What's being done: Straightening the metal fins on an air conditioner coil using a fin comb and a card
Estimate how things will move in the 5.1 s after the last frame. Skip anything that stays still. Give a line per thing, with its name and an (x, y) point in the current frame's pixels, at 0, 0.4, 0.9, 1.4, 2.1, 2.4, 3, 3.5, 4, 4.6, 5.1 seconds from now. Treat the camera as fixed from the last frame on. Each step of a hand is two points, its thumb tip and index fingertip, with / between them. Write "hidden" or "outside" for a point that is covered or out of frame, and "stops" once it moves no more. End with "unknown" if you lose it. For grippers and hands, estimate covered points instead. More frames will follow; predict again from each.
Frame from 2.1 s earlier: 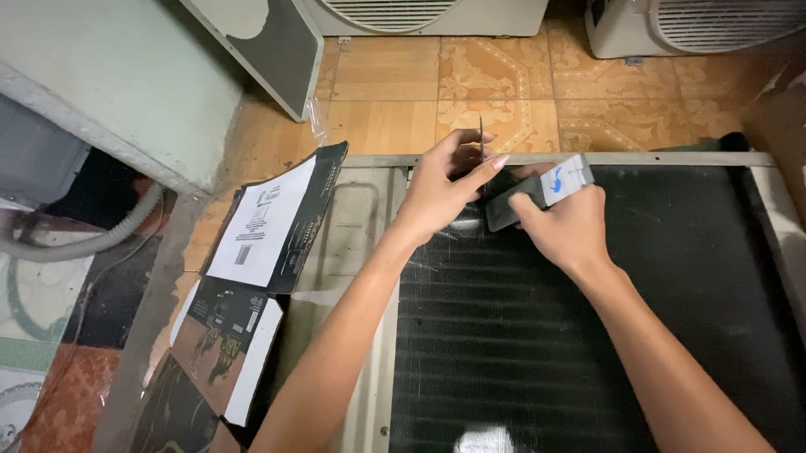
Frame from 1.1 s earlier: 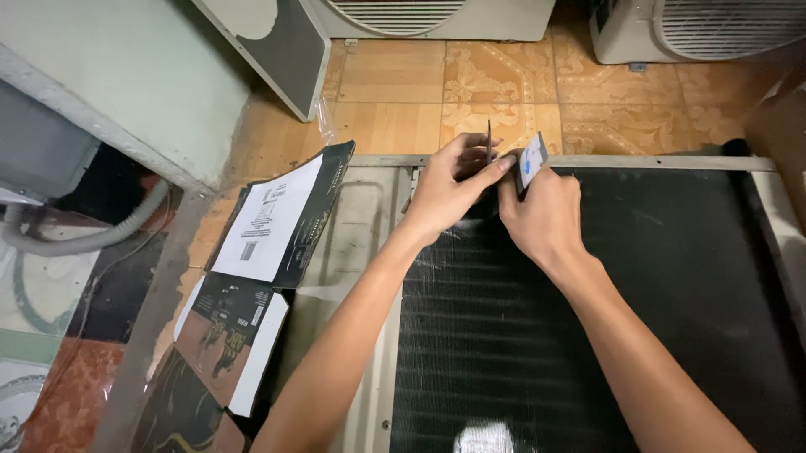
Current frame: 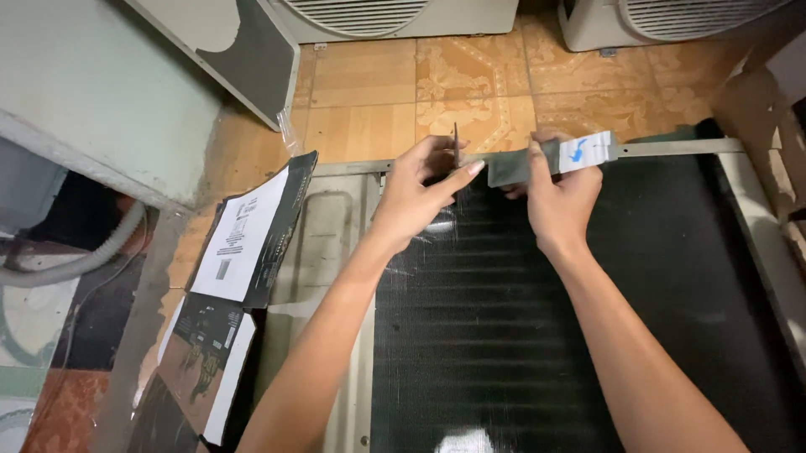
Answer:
gray metal strip with white and blue label: (552, 157) (517, 181) (507, 183) (489, 170) (502, 164) (517, 163) (538, 168) (524, 174) (516, 174) (485, 164) (503, 164)
left hand: (479, 168)/(467, 147) (476, 164)/(464, 145) (476, 165)/(464, 148) (473, 162)/(463, 147) (475, 162)/(463, 146) (476, 159)/(463, 143) (479, 160)/(463, 136) stops
right hand: (538, 150)/(536, 143) (495, 194)/(496, 173) (488, 190)/(490, 180) (468, 180)/(489, 195) (473, 168)/(472, 165) (485, 165)/(485, 152) (511, 170)/(520, 150) (500, 177)/(506, 160) (496, 179)/(500, 163) (471, 173)/(480, 192) (478, 165)/(485, 181)

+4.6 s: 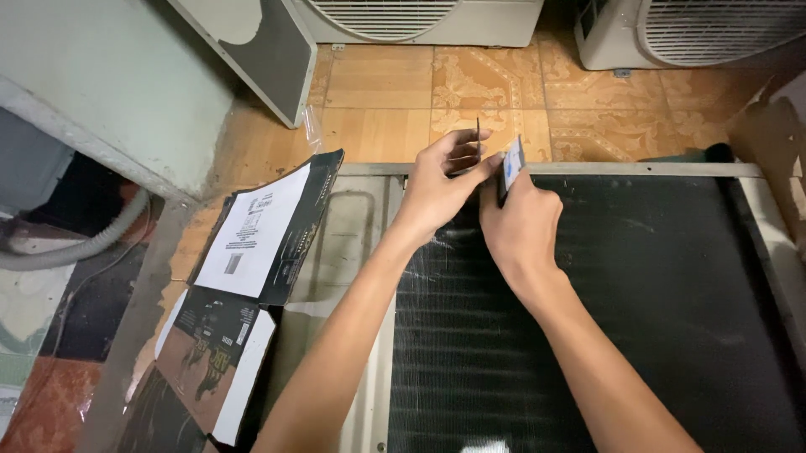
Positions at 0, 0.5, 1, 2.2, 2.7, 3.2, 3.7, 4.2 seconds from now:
gray metal strip with white and blue label: (510, 171) (528, 173) (577, 181) (577, 180) (575, 181) (573, 181) (569, 181) (561, 178)
left hand: (505, 160)/(488, 135) (503, 160)/(489, 139) (506, 162)/(493, 134) (497, 159)/(486, 133) (497, 161)/(486, 136) (501, 162)/(488, 137) (505, 163)/(492, 138) (500, 176)/(486, 150)
right hand: (495, 180)/(502, 200) (502, 172)/(508, 189) (553, 167)/(565, 166) (554, 165)/(561, 162) (552, 167)/(559, 164) (551, 168)/(558, 163) (545, 172)/(556, 163) (535, 170)/(542, 162)

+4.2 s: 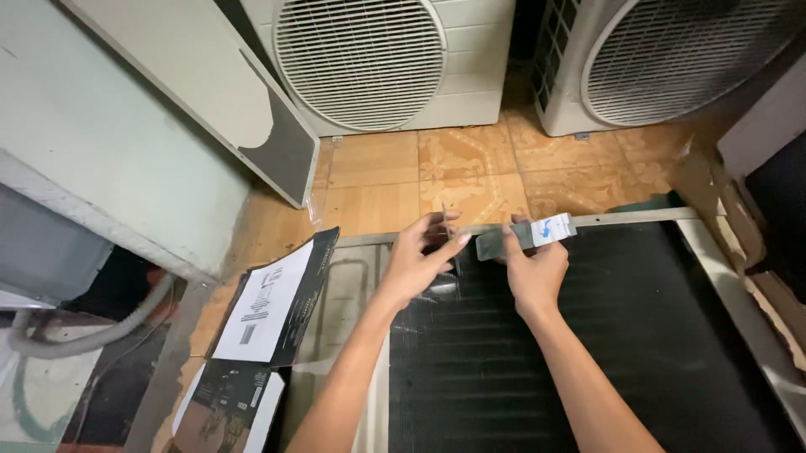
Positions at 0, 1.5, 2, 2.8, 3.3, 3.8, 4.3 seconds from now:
gray metal strip with white and blue label: (526, 235) (509, 246) (501, 248) (508, 246) (525, 244) (509, 235) (520, 239)
left hand: (470, 239)/(459, 217) (472, 243)/(461, 224) (471, 244)/(459, 226) (469, 244)/(463, 225) (470, 232)/(461, 213) (468, 232)/(460, 212) (458, 223)/(448, 198)
right hand: (504, 230)/(509, 223) (482, 252)/(495, 244) (474, 246)/(496, 265) (490, 245)/(491, 244) (506, 239)/(508, 242) (484, 240)/(489, 228) (499, 240)/(501, 231)

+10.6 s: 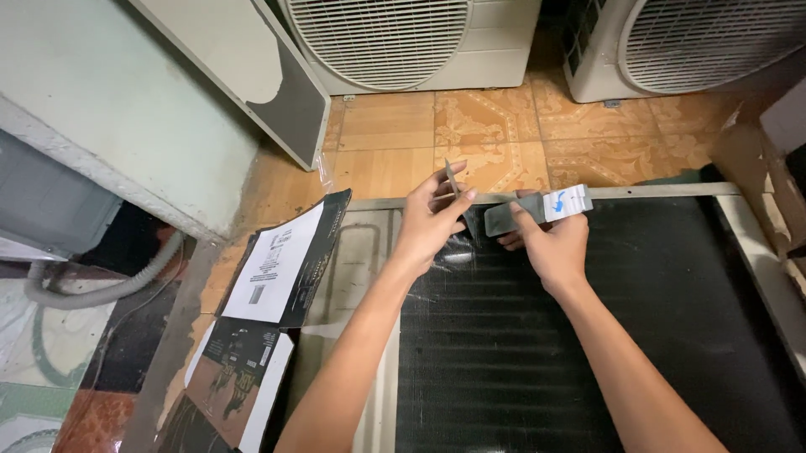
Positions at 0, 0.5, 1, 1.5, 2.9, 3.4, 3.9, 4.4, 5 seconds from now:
gray metal strip with white and blue label: (538, 209) (535, 210) (534, 208) (522, 211) (520, 218) (509, 212) (508, 209) (534, 206) (517, 211)
right hand: (515, 210)/(517, 199) (514, 210)/(517, 199) (512, 210)/(514, 198) (497, 216)/(508, 216) (499, 219)/(517, 237) (491, 217)/(515, 248) (496, 208)/(507, 239) (514, 206)/(513, 201) (497, 209)/(519, 238)

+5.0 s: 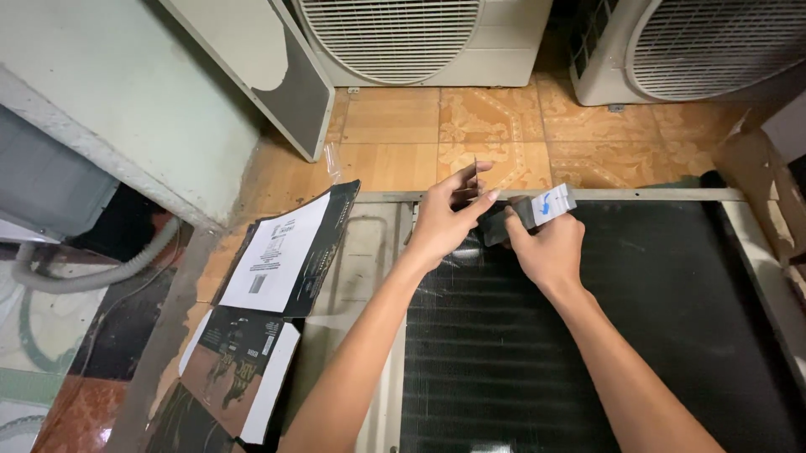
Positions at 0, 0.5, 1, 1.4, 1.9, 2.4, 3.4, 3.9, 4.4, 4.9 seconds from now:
gray metal strip with white and blue label: (528, 213) (515, 204) (510, 199) (503, 199) (559, 196) (538, 207) (516, 196) (533, 190) (559, 200) (556, 199)
right hand: (508, 210)/(528, 240) (499, 205)/(514, 237) (493, 207)/(508, 230) (494, 202)/(501, 234) (533, 193)/(542, 194) (517, 219)/(521, 200) (497, 204)/(513, 237) (510, 197)/(512, 183) (529, 196)/(537, 187) (525, 197)/(532, 196)

